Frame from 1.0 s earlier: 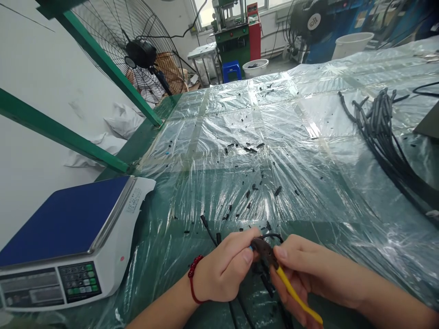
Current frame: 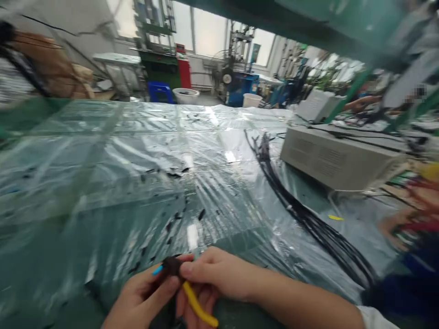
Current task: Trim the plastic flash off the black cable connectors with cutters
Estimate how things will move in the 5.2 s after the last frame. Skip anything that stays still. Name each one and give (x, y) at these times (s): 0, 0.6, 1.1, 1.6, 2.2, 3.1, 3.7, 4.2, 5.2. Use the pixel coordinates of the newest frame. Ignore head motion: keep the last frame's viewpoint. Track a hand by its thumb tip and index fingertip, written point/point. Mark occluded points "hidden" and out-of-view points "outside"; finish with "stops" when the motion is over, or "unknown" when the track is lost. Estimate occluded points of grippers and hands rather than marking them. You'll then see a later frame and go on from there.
yellow-handled cutters: (186, 286) (192, 311) (188, 318) (183, 302) (189, 285) (189, 286) (194, 275) (192, 274) (195, 281)
black cable with blue-tipped connector: (170, 287) (158, 298) (157, 296) (150, 296) (155, 285) (159, 278) (163, 276) (164, 274) (162, 286)
right hand: (189, 268)/(179, 319) (193, 273)/outside (174, 311)/outside (190, 311)/(174, 288) (189, 300)/(188, 280) (191, 297)/(189, 279) (193, 286)/(196, 263) (193, 286)/(195, 267) (191, 292)/(200, 301)

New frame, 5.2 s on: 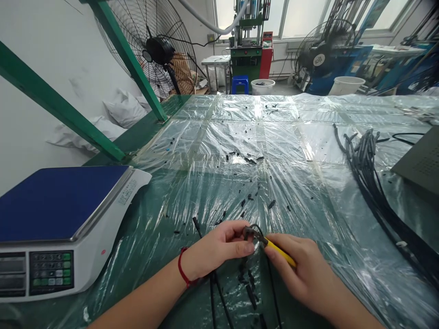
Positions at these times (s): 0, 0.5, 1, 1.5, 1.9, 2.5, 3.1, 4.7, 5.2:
yellow-handled cutters: (269, 243) (266, 245) (285, 222) (272, 231) (284, 235) (279, 232) (267, 242) (232, 289) (251, 252)
black cable with blue-tipped connector: (249, 232) (249, 239) (242, 241) (240, 248) (247, 249) (246, 250) (243, 256) hidden hidden
left hand: (260, 246)/(250, 248) (261, 252)/(252, 256) (248, 243)/(251, 244) (248, 252)/(255, 253) (252, 259)/(246, 240) (248, 247)/(250, 238) (245, 245)/(253, 239) unknown
right hand: (268, 250)/(271, 261) (276, 239)/(261, 267) (309, 219)/(274, 227) (282, 251)/(260, 239) (271, 261)/(266, 248) (266, 259)/(263, 241) (259, 282)/(251, 255) (219, 313)/(220, 296) unknown

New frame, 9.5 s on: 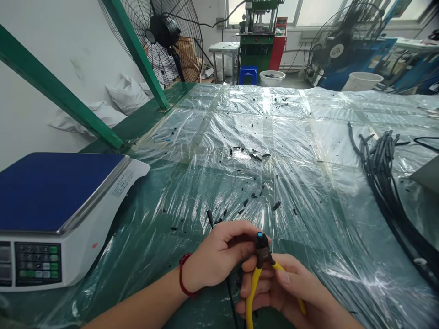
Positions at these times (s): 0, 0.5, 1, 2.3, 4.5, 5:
yellow-handled cutters: (265, 263) (266, 278) (272, 290) (277, 305) hidden (270, 269)
black cable with blue-tipped connector: (260, 237) (263, 253) (262, 272) (263, 291) (247, 252) (256, 242)
left hand: (259, 245)/(269, 244) (261, 254)/(275, 256) (263, 270)/(280, 278) (265, 284)/(283, 297) (274, 314)/(282, 300) (255, 241)/(261, 243)
right hand: (278, 273)/(246, 270) (282, 282)/(250, 282) outside/(253, 311) outside unknown

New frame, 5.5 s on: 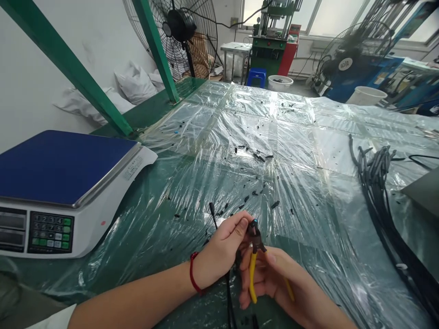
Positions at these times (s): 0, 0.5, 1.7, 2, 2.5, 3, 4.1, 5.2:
yellow-handled cutters: (259, 251) (263, 249) (288, 244) (278, 241) (274, 239) (263, 249) (259, 256) (259, 259)
left hand: (253, 218)/(254, 232) (249, 216)/(248, 231) (252, 220)/(258, 229) (256, 221)/(261, 224) (253, 222)/(252, 219) (248, 212)/(251, 216) (251, 222)/(251, 225) (252, 225)/(250, 227)
right hand: (264, 250)/(244, 269) (269, 247)/(250, 270) (304, 261)/(269, 260) (294, 252)/(261, 255) (287, 256)/(257, 253) (275, 266)/(246, 269) (265, 244)/(242, 283) (261, 250)/(255, 293)

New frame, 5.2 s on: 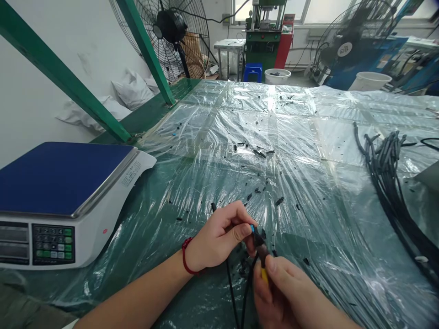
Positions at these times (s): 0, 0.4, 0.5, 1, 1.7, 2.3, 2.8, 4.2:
black cable with blue-tipped connector: (254, 233) (253, 227) (253, 227) (251, 223) (249, 224) stops
left hand: (254, 226)/(252, 227) (253, 221)/(252, 223) (252, 220)/(252, 221) (250, 219)/(251, 220) (248, 219)/(249, 219) (248, 220)/(247, 221) (247, 220)/(246, 222) (246, 215)/(250, 220)
right hand: (266, 251)/(263, 296) (267, 248)/(260, 292) (268, 248)/(256, 291) (271, 261)/(249, 288) (274, 251)/(247, 294) (269, 251)/(251, 292) (267, 246)/(261, 302) (268, 245)/(256, 291)

